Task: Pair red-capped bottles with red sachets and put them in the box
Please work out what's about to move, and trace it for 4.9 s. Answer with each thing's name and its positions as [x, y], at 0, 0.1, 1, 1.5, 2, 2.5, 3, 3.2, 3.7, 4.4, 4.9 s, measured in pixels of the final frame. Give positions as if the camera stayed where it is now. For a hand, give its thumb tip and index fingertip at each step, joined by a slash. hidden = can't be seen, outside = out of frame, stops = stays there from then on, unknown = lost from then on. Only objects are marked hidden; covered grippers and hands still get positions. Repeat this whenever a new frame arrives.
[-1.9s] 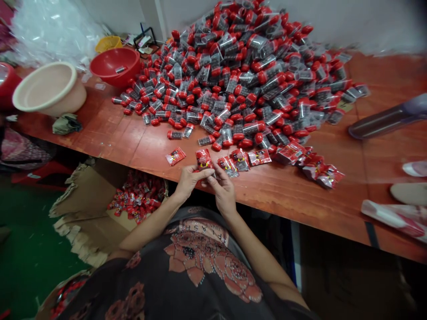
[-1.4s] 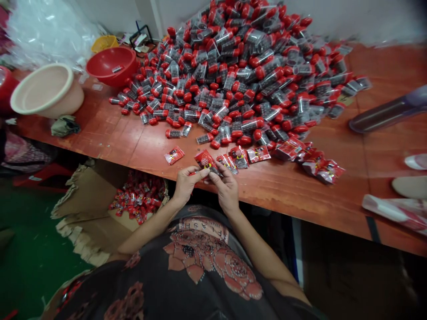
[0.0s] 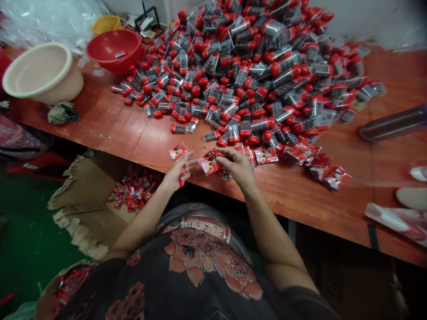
red printed sachet: [210, 164] [209, 175] [195, 167] [186, 162] [182, 164] [178, 164] [181, 165] [184, 166] [189, 164] [192, 161] [196, 158]
red-capped bottle: [211, 136] [211, 136] [211, 136] [208, 137] [204, 139] [196, 145] [201, 160] [201, 165] [204, 164] [207, 166] [208, 165]
left hand: [190, 150]/[197, 152] [183, 145]/[193, 150] [179, 152]/[189, 145] [195, 166]/[195, 159] [188, 160]/[184, 158] [186, 157]/[182, 156] [183, 154]/[180, 153] [187, 155]/[184, 154] [192, 155]/[189, 153] [205, 167]/[197, 154] [205, 164]/[198, 160]
right hand: [216, 159]/[214, 151] [211, 166]/[208, 161] [198, 159]/[196, 159] [205, 142]/[200, 141] [200, 148]/[198, 146] [193, 150]/[198, 143] [199, 164]/[199, 158] [199, 170]/[199, 163] [201, 170]/[201, 162] [202, 172]/[204, 164] [205, 172]/[207, 164]

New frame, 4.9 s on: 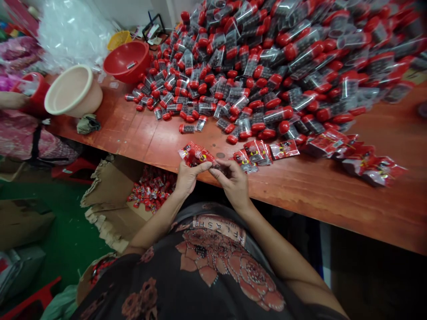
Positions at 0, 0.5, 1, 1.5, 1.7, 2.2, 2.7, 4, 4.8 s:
red printed sachet: [202, 156] [207, 156] [199, 153] [213, 149] [211, 151] [209, 154] [206, 159] [239, 159] [235, 166]
red-capped bottle: [215, 164] [216, 164] [214, 166] [221, 164] [219, 165] [218, 165] [217, 169] [228, 167] [237, 171]
red printed sachet: hidden [196, 163] [198, 162] [200, 162] [197, 162] [196, 164] [196, 162] [215, 159] [208, 161]
left hand: [212, 162]/[205, 158] [214, 162]/[209, 158] [213, 160]/[206, 153] [218, 164]/[213, 161] [214, 162]/[209, 163] [214, 163]/[211, 160] [216, 164]/[212, 161] [227, 163]/[225, 159] [218, 160]/[216, 153]
right hand: [212, 170]/[215, 162] [216, 171]/[219, 162] [214, 174]/[215, 162] [220, 172]/[227, 161] [221, 172]/[225, 161] [219, 171]/[222, 161] [217, 175]/[222, 162] [235, 169]/[237, 163] [273, 153]/[276, 143]

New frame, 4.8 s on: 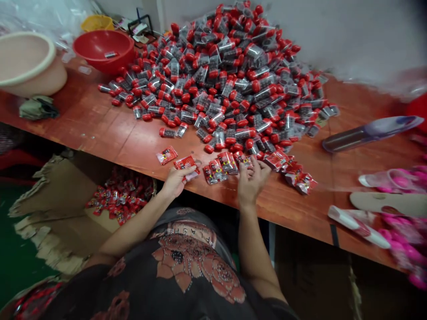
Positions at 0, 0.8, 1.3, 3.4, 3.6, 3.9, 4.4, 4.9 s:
red-capped bottle: [211, 146] [208, 147] [186, 160] [189, 167] [190, 168] [192, 169] [210, 168] [209, 176]
red printed sachet: [187, 166] [173, 162] [168, 162] [174, 159] [172, 155] [175, 158] [200, 162] [207, 171]
left hand: [197, 166]/[195, 160] [177, 158]/[173, 157] [170, 155]/[167, 154] [188, 164]/[181, 160] [186, 164]/[179, 156] [188, 165]/[183, 158] [199, 167]/[198, 162] [186, 160]/[185, 157]
right hand: [241, 164]/[244, 156] [207, 146]/[204, 145] [186, 162]/[180, 153] [191, 168]/[193, 164] unknown

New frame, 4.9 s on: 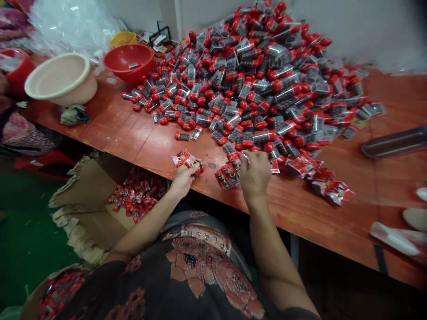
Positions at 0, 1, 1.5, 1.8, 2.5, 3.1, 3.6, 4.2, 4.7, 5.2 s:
red-capped bottle: [219, 138] [198, 157] [201, 163] [198, 163] [198, 168] [205, 168] [203, 168] [204, 168] [210, 168] [211, 175]
red printed sachet: [193, 165] [183, 159] [181, 157] [183, 159] [182, 158] [189, 159] [188, 159] [189, 157] [199, 160] [197, 177]
left hand: [201, 162]/[200, 159] [182, 157]/[182, 156] [176, 156]/[175, 153] [183, 157]/[182, 155] [190, 157]/[187, 154] [201, 166]/[195, 161] [203, 164]/[198, 154] [206, 162]/[199, 147] [198, 159]/[196, 147] [202, 176]/[206, 171]
right hand: [242, 155]/[242, 150] [196, 160]/[197, 156] [204, 149]/[196, 151] [194, 168]/[194, 151] [196, 170]/[199, 153] [202, 171]/[209, 161] [205, 172]/[207, 164] [207, 175]/[210, 167] [214, 172]/[215, 165] [214, 174]/[210, 166]

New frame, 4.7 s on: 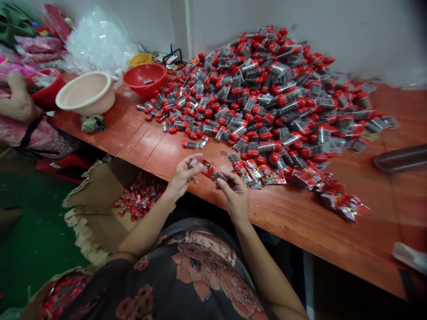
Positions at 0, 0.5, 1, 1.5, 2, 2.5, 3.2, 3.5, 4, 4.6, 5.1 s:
red-capped bottle: [216, 175] [216, 181] [217, 185] [238, 171] [215, 180] [220, 177] [217, 178] [220, 180] [218, 181] [222, 184] [224, 183]
red printed sachet: [205, 167] [202, 184] [207, 192] [200, 171] [196, 170] [201, 170] [201, 166] [205, 165] [208, 166] [216, 172] [219, 176]
left hand: [204, 166]/[203, 155] [208, 183]/[212, 178] [209, 199]/[214, 192] [202, 173]/[201, 169] [200, 167]/[197, 166] [203, 168]/[201, 167] [211, 168]/[204, 165] [217, 171]/[209, 163] [216, 172]/[208, 161] [225, 183]/[220, 174] [227, 184]/[223, 179]
right hand: [219, 179]/[221, 172] [219, 181]/[216, 173] [221, 183]/[214, 176] [247, 175]/[247, 168] [219, 190]/[220, 176] [221, 187]/[225, 173] [221, 186]/[221, 175] [223, 188]/[224, 175] [220, 192]/[223, 179] [224, 187]/[228, 177] [223, 191]/[226, 184]

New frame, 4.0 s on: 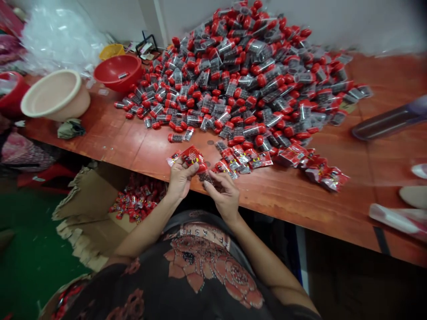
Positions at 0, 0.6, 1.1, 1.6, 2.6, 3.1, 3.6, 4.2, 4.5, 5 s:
red printed sachet: [192, 159] [201, 164] [205, 168] [203, 170] hidden hidden hidden hidden hidden hidden
bunch of bottles in red sachets: [232, 162] [232, 162] [232, 162] [229, 164] [204, 169] [137, 197] [134, 206] stops
left hand: [200, 164]/[192, 155] [210, 174]/[206, 166] [213, 175]/[210, 170] [212, 173]/[208, 171] [197, 165]/[201, 167] [133, 197]/[137, 196] [128, 192]/[129, 192] [154, 182]/[154, 178] [174, 169]/[170, 158] [176, 168]/[174, 157]
right hand: [207, 183]/[208, 171] [211, 178]/[214, 167] [211, 182]/[214, 175] [240, 159]/[252, 146] [200, 179]/[202, 166] [138, 211]/[133, 197] [142, 185]/[139, 182] [178, 163]/[180, 158] [179, 162]/[180, 155] [179, 161]/[181, 155]

